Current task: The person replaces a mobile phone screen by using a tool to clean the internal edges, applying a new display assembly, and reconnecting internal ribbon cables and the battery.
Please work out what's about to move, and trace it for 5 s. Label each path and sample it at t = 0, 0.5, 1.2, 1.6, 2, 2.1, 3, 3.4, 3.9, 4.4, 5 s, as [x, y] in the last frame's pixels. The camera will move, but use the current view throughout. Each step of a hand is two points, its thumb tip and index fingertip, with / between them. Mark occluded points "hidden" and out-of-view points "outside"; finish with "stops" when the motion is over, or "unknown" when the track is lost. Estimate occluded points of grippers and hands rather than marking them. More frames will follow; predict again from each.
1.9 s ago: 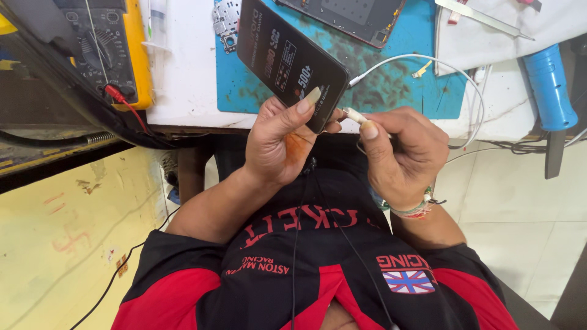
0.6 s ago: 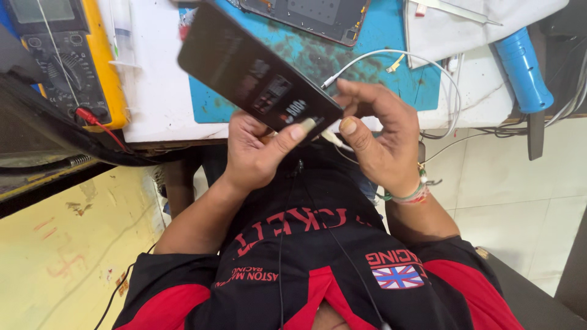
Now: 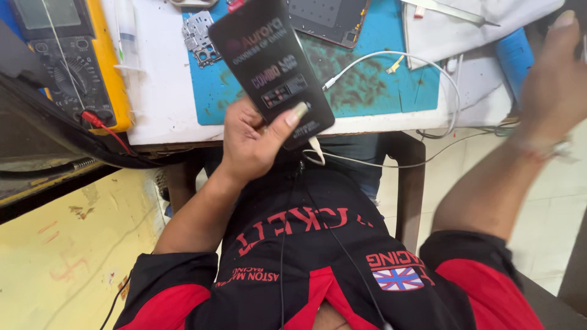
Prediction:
black smartphone with new display: [272, 72] [270, 63] [273, 70] [283, 70] [288, 66] [290, 67] [312, 50] [312, 51] [307, 50] stops
cream charging cable with thick plug: [317, 156] [317, 152] [315, 155] [315, 149] [314, 147] [313, 146] [315, 142] stops
left hand: [297, 116]/[303, 101] [296, 107]/[300, 96] [297, 114]/[303, 103] [301, 114]/[308, 99] [292, 96]/[300, 86] [293, 99]/[301, 89] [304, 119]/[310, 87] [307, 121]/[311, 85] [312, 124]/[309, 77] [315, 121]/[298, 53] [321, 120]/[299, 56]
right hand: [548, 36]/[554, 27] [539, 7]/[529, 6] [454, 15]/outside [319, 119]/[314, 105] [320, 111]/[320, 106] [320, 112]/[322, 109] [331, 101]/[330, 94] [331, 102]/[330, 94] [330, 100]/[332, 98] stops

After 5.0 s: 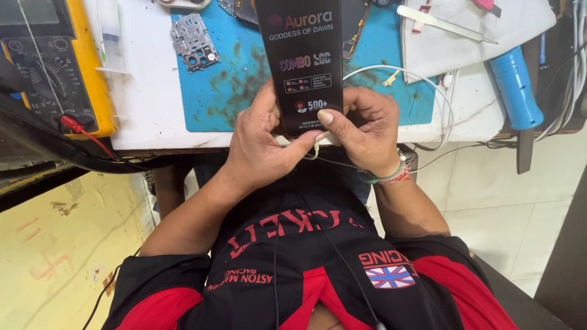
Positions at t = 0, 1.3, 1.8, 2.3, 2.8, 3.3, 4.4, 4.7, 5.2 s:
black smartphone with new display: [304, 60] [312, 82] [296, 170] [296, 168] [301, 139] [290, 131] [256, 116] stops
cream charging cable with thick plug: [316, 153] [309, 159] [358, 137] [357, 141] [317, 182] [325, 185] [328, 186] [328, 187] [318, 182]
thin white USB cable: [424, 78] [424, 78] [424, 78] [424, 78] [424, 78] [424, 78] [342, 80] [357, 75] [522, 93]
left hand: [319, 132]/[299, 67] [294, 120]/[300, 103] [275, 178]/[258, 169] [278, 186]/[267, 185] [280, 146]/[268, 131] [270, 124]/[274, 109] [251, 101]/[247, 83] [252, 99]/[251, 82] [254, 96]/[255, 81]
right hand: [326, 113]/[326, 109] [317, 126]/[319, 111] [346, 156]/[336, 150] [344, 159]/[335, 149] [325, 155]/[334, 143] [321, 149]/[324, 139] [351, 84]/[336, 69] [384, 78]/[370, 74] [333, 143]/[326, 108]

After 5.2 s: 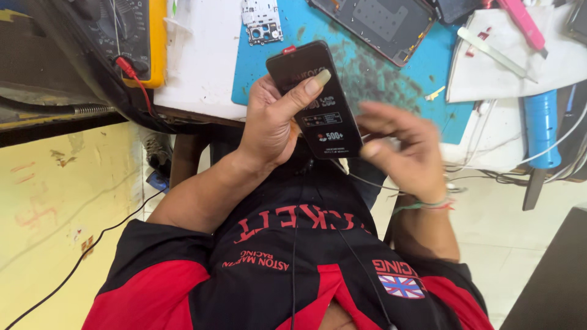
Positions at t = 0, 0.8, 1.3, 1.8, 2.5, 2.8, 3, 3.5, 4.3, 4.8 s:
black smartphone with new display: [315, 101] [325, 101] [337, 100] [349, 92] stops
cream charging cable with thick plug: [358, 178] [348, 171] [360, 172] [370, 171] [370, 169] [367, 169] stops
left hand: [315, 84]/[320, 70] [327, 85]/[330, 68] [328, 82]/[335, 62] [327, 80]/[333, 71] stops
right hand: [376, 144]/[375, 111] [345, 142]/[345, 121] [360, 135]/[356, 121] [371, 132]/[368, 115] stops

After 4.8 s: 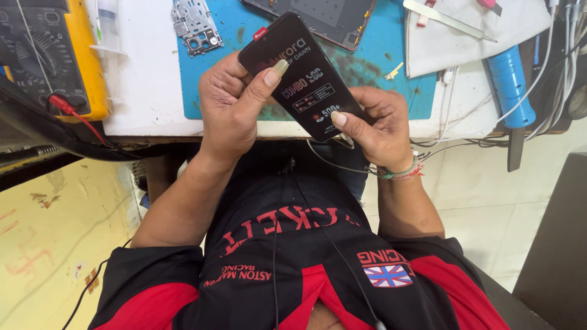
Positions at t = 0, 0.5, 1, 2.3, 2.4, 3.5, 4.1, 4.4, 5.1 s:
black smartphone with new display: [305, 78] [304, 77] [304, 77] [303, 76] [303, 75] [286, 94] [290, 100] stops
cream charging cable with thick plug: [338, 164] [338, 164] [338, 164] [337, 163] [336, 164] [225, 154] [204, 127] stops
left hand: [275, 73]/[281, 63] [275, 71]/[280, 62] [275, 71]/[279, 62] [275, 70]/[280, 61] [275, 70]/[281, 60] [273, 98]/[300, 56] [296, 135]/[289, 107] [288, 130]/[288, 109] [285, 131]/[287, 109]
right hand: [336, 116]/[330, 99] [336, 115]/[330, 99] [336, 115]/[331, 98] [336, 114]/[331, 97] [336, 114]/[332, 97] [347, 110]/[348, 97] [323, 98]/[325, 94] [317, 97]/[324, 88] [322, 100]/[329, 84]

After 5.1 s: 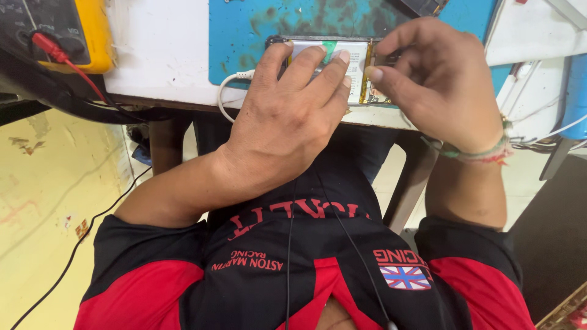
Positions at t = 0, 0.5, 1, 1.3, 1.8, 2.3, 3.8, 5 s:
black smartphone with new display: [341, 72] [336, 71] [335, 73] [336, 75] [334, 82] [334, 85] [345, 75] [339, 72]
left hand: [327, 109]/[333, 82] [331, 109]/[342, 75] [332, 103]/[340, 77] [332, 103]/[339, 79] [337, 107]/[351, 68] [337, 103]/[357, 64] [332, 98]/[348, 60] [337, 99]/[347, 55]
right hand: [376, 77]/[390, 57] [357, 105]/[358, 91] [356, 113]/[354, 96] [355, 115]/[353, 102] [354, 123]/[351, 113] [352, 128]/[350, 117] [385, 80]/[460, 14] [395, 86]/[375, 62]

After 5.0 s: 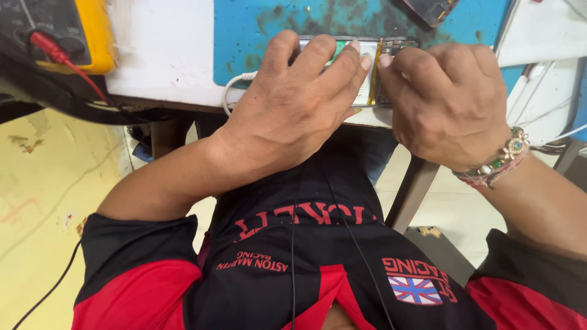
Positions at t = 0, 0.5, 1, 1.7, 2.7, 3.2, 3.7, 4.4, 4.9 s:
black smartphone with new display: [349, 72] [343, 70] [347, 69] [346, 68] [333, 104] [382, 143] [417, 130] [378, 93] [366, 94]
cream charging cable with thick plug: [227, 89] [227, 89] [227, 89] [227, 89] [330, 157] [301, 189] [400, 238] [370, 192] [363, 187]
left hand: [346, 99]/[357, 54] [347, 106]/[355, 59] [352, 107]/[364, 55] [351, 108]/[364, 55] [330, 147]/[361, 92] [355, 167]/[365, 119] [390, 120]/[412, 100] [373, 94]/[390, 74] [367, 81]/[381, 61]
right hand: [405, 86]/[385, 61] [400, 79]/[392, 54] [385, 102]/[384, 65] [384, 107]/[394, 75] [348, 135]/[331, 130] [381, 163]/[377, 156] [419, 149]/[370, 149] [399, 138]/[391, 115] [384, 140]/[380, 115]

